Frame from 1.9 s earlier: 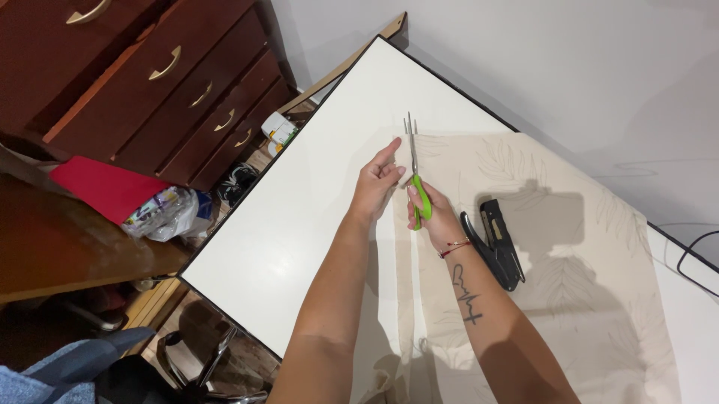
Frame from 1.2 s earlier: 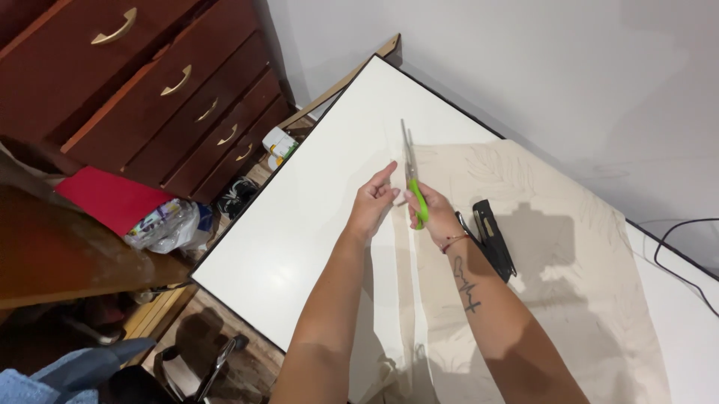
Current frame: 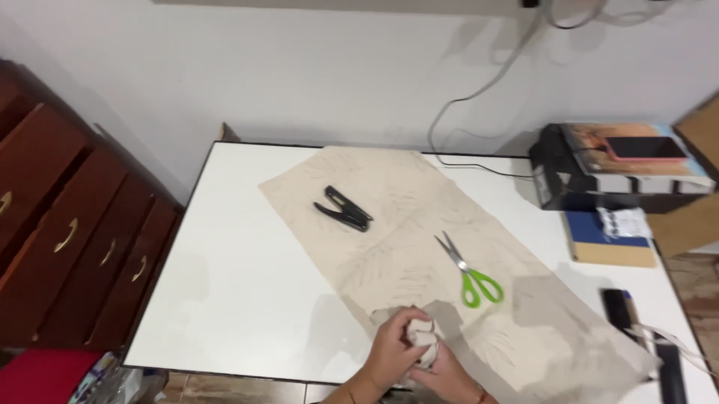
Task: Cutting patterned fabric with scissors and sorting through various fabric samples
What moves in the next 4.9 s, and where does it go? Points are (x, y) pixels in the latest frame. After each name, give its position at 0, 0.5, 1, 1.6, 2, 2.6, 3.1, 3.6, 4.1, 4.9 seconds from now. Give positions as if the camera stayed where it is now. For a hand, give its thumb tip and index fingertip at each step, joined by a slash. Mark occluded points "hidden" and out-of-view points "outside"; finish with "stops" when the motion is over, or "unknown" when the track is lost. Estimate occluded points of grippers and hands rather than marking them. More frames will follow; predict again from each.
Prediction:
green-handled scissors: (466, 270) (466, 270) (466, 270) (466, 270) (466, 270) (466, 270) (466, 270) (466, 270) (461, 268) (387, 221)
black stapler: (345, 210) (345, 210) (345, 210) (345, 210) (345, 210) (345, 210) (345, 210) (345, 210) (338, 215) (260, 283)
beige leaf-patterned fabric: (444, 269) (444, 269) (444, 269) (444, 269) (444, 269) (444, 269) (444, 269) (444, 269) (419, 288) (356, 269)
narrow beige fabric strip: (421, 339) outside outside (666, 333) outside outside hidden hidden hidden hidden
left hand: (422, 345)/(428, 321) outside outside outside outside/(454, 403) outside (437, 401)/(435, 393) (332, 255)/(336, 225) (329, 233)/(337, 201) (266, 309)/(243, 284)
right hand: (404, 366)/(403, 334) outside outside (654, 332)/(663, 325) outside outside outside (499, 316)/(506, 300) (450, 287)/(466, 268) (403, 233)/(390, 211)

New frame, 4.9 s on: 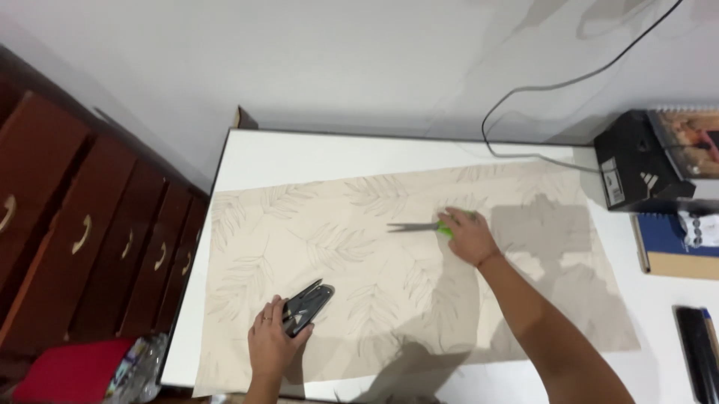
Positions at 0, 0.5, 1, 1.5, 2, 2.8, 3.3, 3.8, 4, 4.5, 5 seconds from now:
green-handled scissors: (436, 227) (557, 288) (614, 393) (618, 372) (513, 403) outside outside (435, 400) stops
black stapler: (306, 306) (337, 302) (490, 242) (472, 253) (470, 264) stops
beige leaf-patterned fabric: (399, 275) (408, 282) (403, 284) (402, 276) (402, 290) (392, 273) (394, 279) (393, 281) (392, 280) (387, 279) (384, 283)
left hand: (310, 327)/(284, 300) (340, 318)/(320, 288) (487, 258)/(465, 236) (480, 263)/(444, 248) (431, 396)/(433, 386) (418, 362)/(419, 367) (420, 364)/(422, 374) stops
right hand: (452, 239)/(439, 215) (545, 294)/(539, 294) (601, 399)/(590, 390) (605, 386)/(601, 365) (545, 388)/(531, 361) outside outside outside/(426, 401) stops

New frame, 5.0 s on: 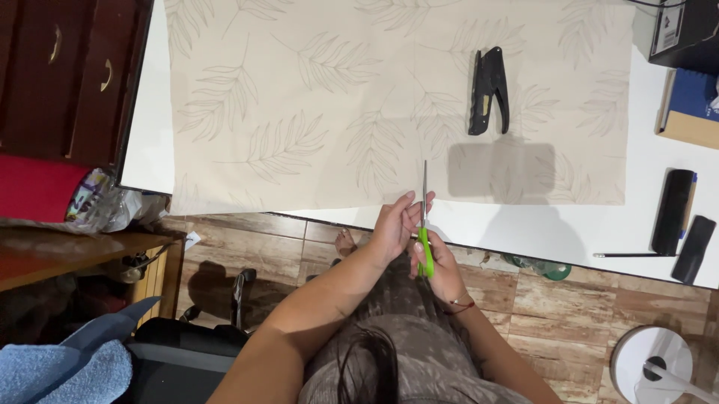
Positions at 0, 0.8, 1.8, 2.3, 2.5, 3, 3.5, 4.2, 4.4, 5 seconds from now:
green-handled scissors: (424, 226) (426, 209) (430, 182) (431, 168) (432, 159) (428, 162) (430, 145) (428, 130) stops
left hand: (414, 191)/(416, 203) (417, 193)/(425, 206) (408, 195)/(405, 219) (413, 191)/(410, 212) (414, 188)/(411, 214) (414, 190)/(412, 218) (413, 191)/(410, 215) (411, 191)/(407, 214) (409, 192)/(415, 205) (414, 222)/(411, 255)
right hand: (418, 241)/(411, 231) (419, 223)/(412, 216) (425, 196)/(417, 197) (427, 181)/(421, 178) (428, 171)/(422, 170) (423, 174)/(417, 170) (427, 159)/(419, 159) (427, 140)/(418, 148) stops

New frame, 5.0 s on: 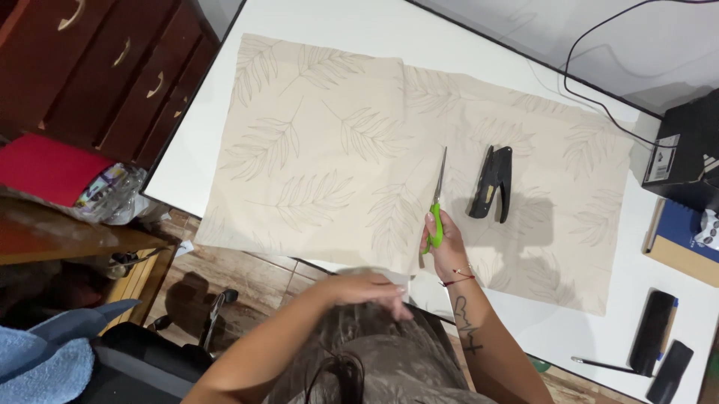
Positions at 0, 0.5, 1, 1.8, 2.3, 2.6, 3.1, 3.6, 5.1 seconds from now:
green-handled scissors: (436, 202) (432, 197) (432, 183) (436, 165) (436, 166) (438, 150) (439, 147) (441, 129) (444, 106)
beige leaf-patterned fabric: (410, 168) (402, 169) (398, 169) (394, 167) (390, 170) (390, 168) (389, 168) (382, 170) (327, 168)
left hand: (406, 289)/(397, 320) (299, 183)/(279, 158) (293, 180)/(272, 155) (293, 181)/(272, 155) (293, 181)/(270, 155) (291, 181)/(270, 156) (290, 181)/(268, 156) (288, 183)/(266, 158) (288, 186)/(265, 161)
right hand: (429, 214)/(424, 217) (424, 208)/(419, 212) (427, 194)/(420, 200) (434, 177)/(428, 179) (433, 179)/(428, 184) (438, 160)/(431, 165) (436, 159)/(431, 163) (439, 138)/(433, 149) (441, 111)/(437, 127)

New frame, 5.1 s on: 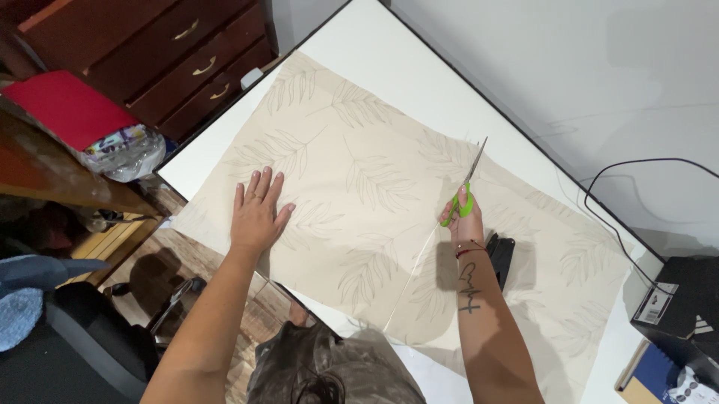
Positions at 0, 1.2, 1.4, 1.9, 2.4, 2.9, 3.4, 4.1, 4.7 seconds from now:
green-handled scissors: (466, 185) (507, 186) (526, 268) outside outside outside stops
black stapler: (500, 258) (500, 258) (500, 258) (500, 258) (500, 258) (485, 261) (548, 319) (578, 399) (578, 399)
beige leaf-patterned fabric: (337, 202) (335, 201) (334, 202) (329, 194) stops
beige leaf-patterned fabric square: hidden (523, 292) (523, 292) (523, 292) (523, 292) (519, 300) (517, 305) (483, 286) (506, 227)
left hand: (294, 206)/(282, 175) (296, 204)/(284, 173) (293, 205)/(283, 171) (319, 220)/(315, 187) (412, 337)/(420, 309) (413, 303)/(415, 285) (443, 282)/(450, 277) (419, 273)/(423, 249) (429, 118)/(443, 111)
right hand: (462, 184)/(454, 197) (496, 193)/(490, 187) (497, 270)/(503, 258) outside outside (452, 270)/(478, 250) (516, 332)/(553, 312) (478, 348)/(507, 357) (671, 308)/(635, 277)

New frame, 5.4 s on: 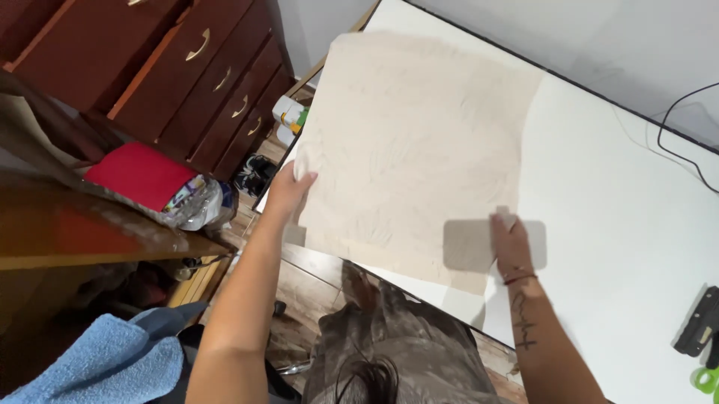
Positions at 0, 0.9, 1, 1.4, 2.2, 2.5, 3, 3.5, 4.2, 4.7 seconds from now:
beige leaf-patterned fabric: (421, 276) (402, 182) (409, 195) (406, 288) outside outside outside outside outside outside
beige leaf-patterned fabric square: (413, 157) (401, 172) (407, 182) (398, 269) outside outside outside outside outside outside
left hand: (319, 174)/(305, 162) (320, 211)/(305, 205) (313, 211)/(311, 206) (328, 376)/(327, 359) outside outside outside outside outside outside
right hand: (495, 215)/(499, 213) (457, 236)/(462, 238) (477, 245)/(472, 239) (509, 294)/(504, 285) outside outside outside outside outside outside

